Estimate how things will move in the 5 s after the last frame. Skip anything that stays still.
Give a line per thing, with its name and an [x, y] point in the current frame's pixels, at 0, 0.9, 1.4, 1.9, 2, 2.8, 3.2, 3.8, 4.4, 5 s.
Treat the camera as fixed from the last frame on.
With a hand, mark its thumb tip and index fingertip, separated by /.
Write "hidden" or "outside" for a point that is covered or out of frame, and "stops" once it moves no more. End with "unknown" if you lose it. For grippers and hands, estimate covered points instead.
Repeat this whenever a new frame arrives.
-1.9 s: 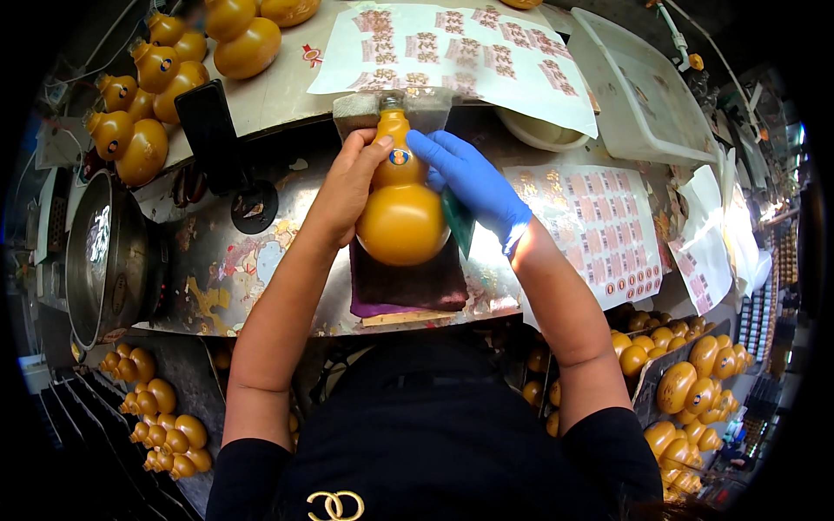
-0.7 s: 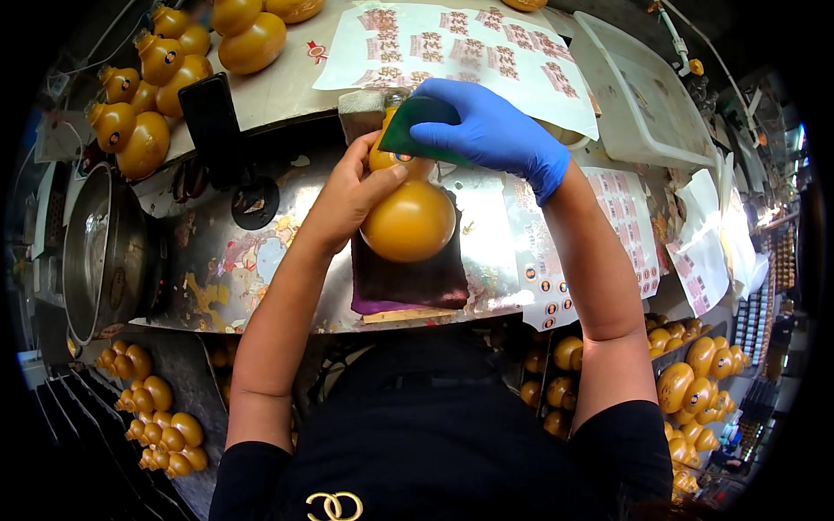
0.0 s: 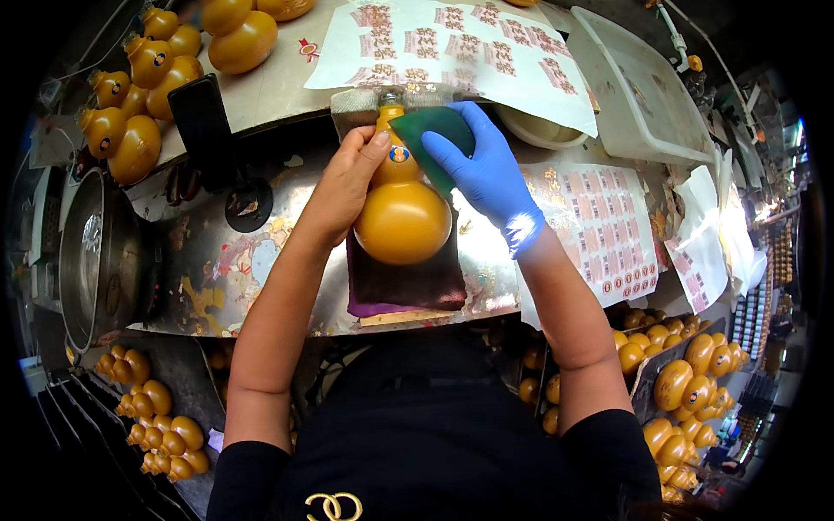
green squeegee card: [430, 138] [426, 148] [480, 129] [568, 174] [564, 199] [507, 282] [473, 289] [471, 281] [470, 275] [468, 282]
decal with Chinese characters: [558, 76] [558, 76] [558, 76] [556, 91] [561, 110] [446, 186] [411, 205] [402, 210] stops
left hand: [379, 132]/[398, 133] [382, 129]/[399, 133] [404, 166]/[390, 136] [378, 130]/[396, 134] [370, 129]/[392, 132] [315, 211]/[346, 180] [383, 221]/[362, 170] [397, 222]/[367, 166] [384, 237]/[362, 170] [392, 242]/[366, 173]
right hand: [427, 138]/[438, 116] [436, 161]/[428, 135] [483, 137]/[486, 111] [557, 119]/[557, 115] [561, 140]/[556, 144] [480, 204]/[476, 196] [443, 227]/[449, 198] [427, 216]/[428, 190] [426, 223]/[432, 189] [424, 237]/[431, 194]

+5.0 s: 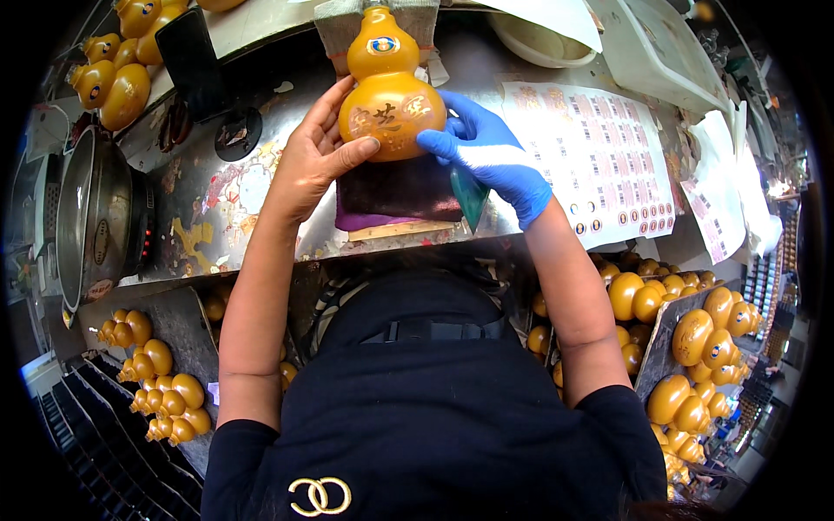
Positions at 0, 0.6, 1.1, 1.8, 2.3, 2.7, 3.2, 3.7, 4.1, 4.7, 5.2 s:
green squeegee card: [469, 194] [466, 185] [474, 198] [465, 187] [465, 187] [478, 130] [445, 147] [455, 138] [461, 191] [455, 172] [453, 168]
left hand: [379, 142]/[353, 83] [366, 127]/[353, 84] [365, 131]/[353, 85] [360, 117]/[356, 86] [357, 118]/[356, 86] [341, 111]/[338, 78] [368, 130]/[345, 74] [355, 110]/[353, 73] [396, 145]/[351, 75] [404, 152]/[344, 70] [406, 148]/[340, 66]
right hand: [416, 138]/[425, 105] [419, 112]/[421, 105] [417, 139]/[423, 108] [418, 115]/[425, 105] [422, 114]/[424, 108] [486, 116]/[477, 107] [440, 147]/[464, 131] [449, 138]/[472, 126] [443, 139]/[459, 131] [419, 135]/[448, 124] [422, 130]/[440, 118]

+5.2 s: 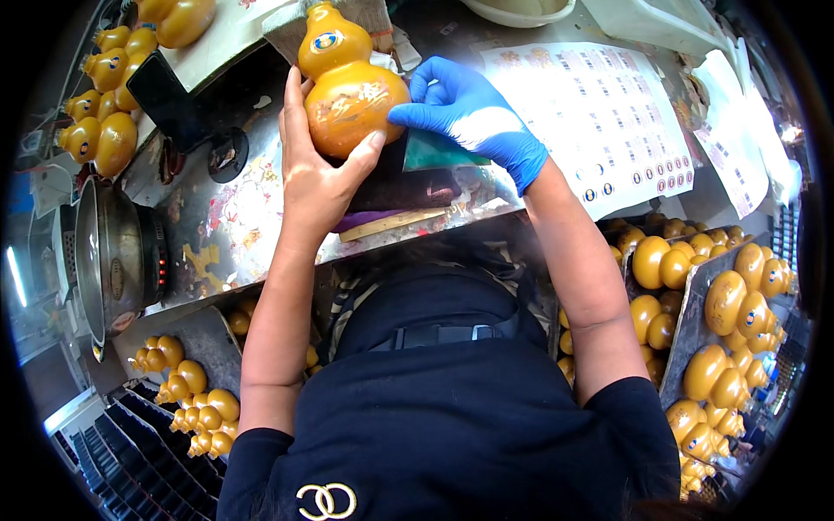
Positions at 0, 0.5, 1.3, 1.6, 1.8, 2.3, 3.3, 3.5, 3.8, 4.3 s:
green squeegee card: [437, 151] [430, 155] [448, 150] [424, 137] [368, 152] [444, 163] [457, 141] [449, 149] [456, 162] [449, 139]
left hand: [379, 140]/[298, 73] [343, 134]/[315, 80] [332, 134]/[315, 77] [325, 122]/[317, 80] [321, 121]/[321, 79] [314, 104]/[318, 79] [313, 93]/[319, 73] [333, 88]/[323, 69] [313, 109]/[325, 85] [316, 87]/[332, 72]
right hand: [394, 117]/[414, 102] [383, 124]/[423, 108] [422, 107]/[432, 98] [419, 150]/[423, 123] [369, 182]/[356, 170] [440, 121]/[428, 112] [393, 77]/[395, 96] [380, 79]/[391, 90] [394, 102]/[394, 92] [386, 81]/[381, 92]

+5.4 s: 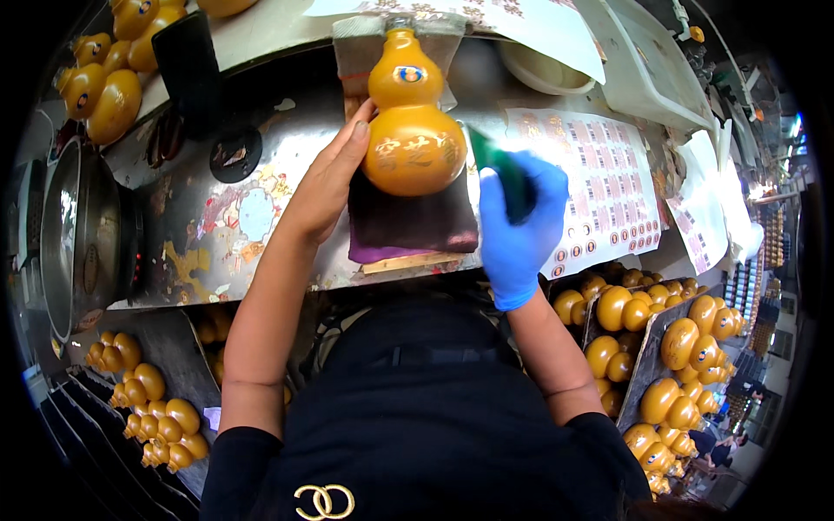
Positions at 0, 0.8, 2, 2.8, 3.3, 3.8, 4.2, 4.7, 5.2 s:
yellow gourd-shaped bottle: [413, 128] [413, 128] [400, 129] [417, 119] [402, 124] [408, 127] [394, 128] [370, 136] [373, 137]
green squeegee card: [502, 169] [434, 117] [462, 133] [395, 203] [506, 256] [582, 273] [621, 178] [634, 148] [634, 158]
decal with Chinese characters: [414, 148] [413, 153] [399, 149] [419, 138] [401, 136] hidden hidden hidden hidden
left hand: [360, 121]/[376, 106] [352, 132]/[382, 111] [349, 121]/[360, 104] [362, 127]/[381, 108] [398, 198]/[360, 102] [394, 179]/[372, 103] [390, 183]/[356, 109] [377, 190]/[328, 123] [378, 191]/[330, 126]
right hand: [482, 180]/[502, 156] [441, 107]/[434, 79] [470, 127]/[484, 112] [401, 242]/[393, 229] [532, 249]/[521, 234] [612, 233]/[612, 229] [635, 149]/[629, 138] [627, 120]/[630, 125] [624, 136]/[619, 124]

